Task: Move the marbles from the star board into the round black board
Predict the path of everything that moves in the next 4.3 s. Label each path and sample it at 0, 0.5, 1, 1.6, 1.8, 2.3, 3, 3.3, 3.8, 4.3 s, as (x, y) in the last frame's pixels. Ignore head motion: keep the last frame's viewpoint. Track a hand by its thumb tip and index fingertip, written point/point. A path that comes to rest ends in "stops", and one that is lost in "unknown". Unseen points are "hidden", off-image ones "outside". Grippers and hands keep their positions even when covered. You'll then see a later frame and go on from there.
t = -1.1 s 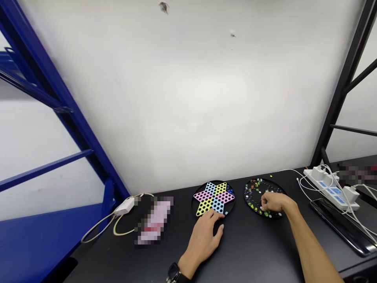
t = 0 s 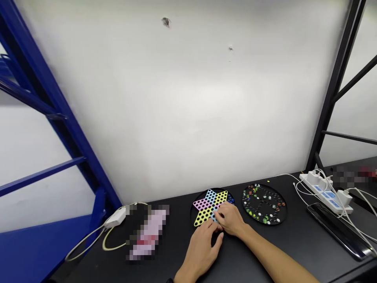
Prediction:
round black board: (265, 204) (265, 204) (264, 203) (263, 204) (263, 204) (264, 205) (265, 207) (263, 211) (264, 218) (264, 220)
handful of blue marbles: (221, 215) (225, 216) (230, 217) stops
left hand: (221, 234)/(222, 235) (222, 235)/(220, 238) (222, 234)/(223, 231) (232, 238)/(233, 217) (230, 237)/(233, 218) (228, 238)/(232, 222) stops
right hand: (215, 211)/(222, 222) (221, 225)/(215, 223) (263, 199)/(265, 190) (279, 201)/(272, 197) (282, 209)/(274, 203) (275, 211)/(275, 212) (271, 214)/(277, 221) (267, 220)/(274, 228) (262, 233)/(273, 242) (271, 187)/(270, 191)

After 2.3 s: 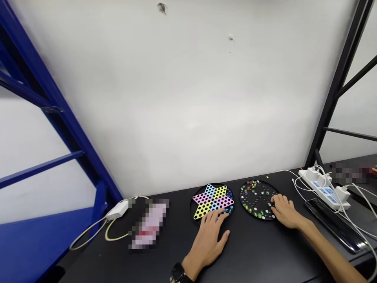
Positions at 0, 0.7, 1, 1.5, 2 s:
round black board: (262, 200) (262, 201) (261, 205) (261, 212) (262, 213)
right hand: (272, 205)/(272, 206) (268, 208)/(274, 215) (264, 214)/(271, 221) (259, 226)/(269, 234) (269, 182)/(268, 186)

